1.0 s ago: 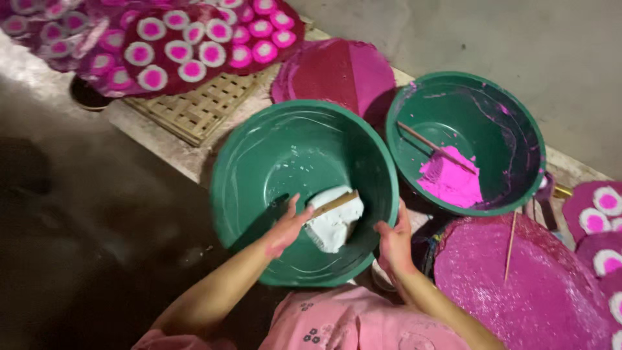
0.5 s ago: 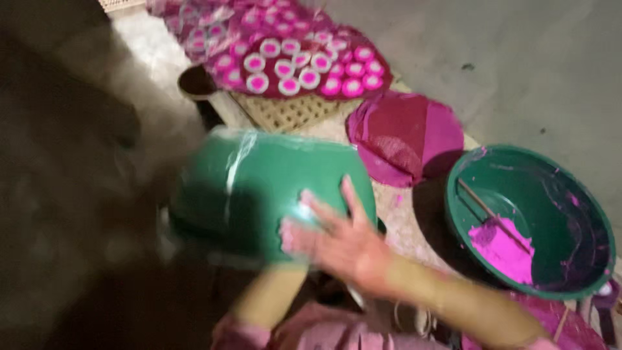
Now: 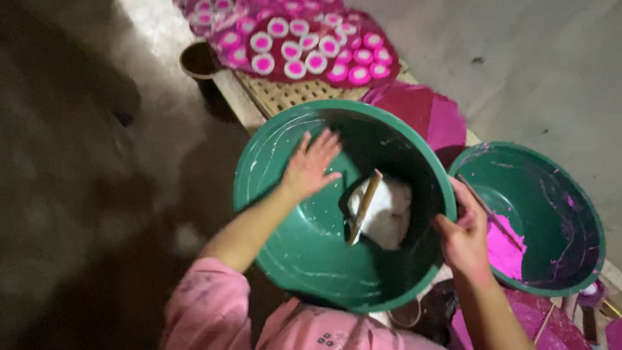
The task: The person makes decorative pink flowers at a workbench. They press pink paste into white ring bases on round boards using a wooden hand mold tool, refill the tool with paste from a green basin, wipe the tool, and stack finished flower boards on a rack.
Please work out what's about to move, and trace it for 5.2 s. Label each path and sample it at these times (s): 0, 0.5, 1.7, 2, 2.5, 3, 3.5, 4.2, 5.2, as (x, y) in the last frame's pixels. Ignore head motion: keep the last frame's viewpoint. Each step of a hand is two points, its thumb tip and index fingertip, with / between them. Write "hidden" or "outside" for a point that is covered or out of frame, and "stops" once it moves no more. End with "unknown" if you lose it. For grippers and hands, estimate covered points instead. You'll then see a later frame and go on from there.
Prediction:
green basin with white smears: (344, 205) (365, 194) (335, 177) (350, 193) (360, 184) stops
lump of pink paste: (503, 247) (503, 247) (503, 247) (503, 247) (503, 247) (503, 247) (503, 247) (473, 235) (476, 221)
wooden spatula with pink tip: (494, 217) (494, 217) (494, 217) (494, 217) (491, 214) outside outside stops
left hand: (347, 180)/(342, 136) (358, 207)/(348, 170) (316, 193)/(317, 187) (300, 165)/(302, 165) (312, 145)/(313, 139) (386, 147)/(398, 136) (487, 161)/(486, 143) (470, 162)/(478, 152) (471, 164)/(477, 150)
right hand: (433, 219)/(439, 177) (450, 239)/(467, 197) (415, 225)/(434, 192) (411, 246)/(433, 231) (485, 188)/(488, 192) outside (552, 234)/(555, 241) (499, 225)/(491, 222) (493, 186)/(481, 193)

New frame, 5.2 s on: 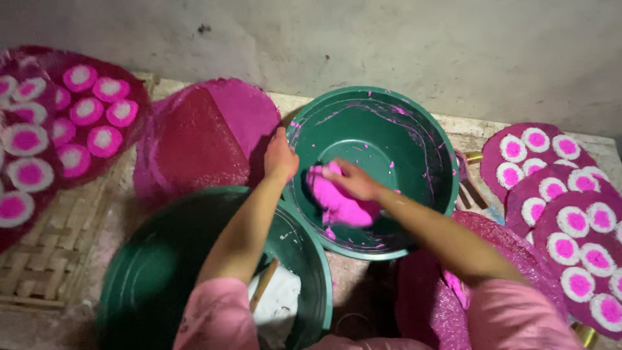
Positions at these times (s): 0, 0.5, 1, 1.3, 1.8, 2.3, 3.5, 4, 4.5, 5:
green basin with white smears: (214, 287) (214, 287) (214, 287) (214, 287) (214, 287) (214, 287) (226, 295) (219, 296) (230, 289) (222, 314)
green basin with pink smears: (371, 172) (378, 176) (378, 176) (378, 177) (377, 177) (376, 176) (376, 176) (379, 177) (445, 99) (80, 324)
lump of pink paste: (342, 197) (354, 227) (356, 201) (380, 210) (374, 218) (394, 165) (200, 274) (197, 301) stops
left hand: (294, 144)/(288, 125) (298, 150)/(291, 129) (300, 147)/(293, 125) (302, 148)/(296, 129) (302, 149)/(295, 128) (256, 157)/(245, 133) (130, 336)/(102, 310) (136, 344)/(100, 310) outside outside
right hand: (327, 159)/(326, 163) (325, 198)/(332, 191) (336, 165)/(335, 166) (340, 224)/(330, 194) (356, 205)/(372, 182) (415, 119)/(374, 121) (154, 315)/(157, 296) (367, 262)/(368, 229) (432, 219)/(438, 212) outside

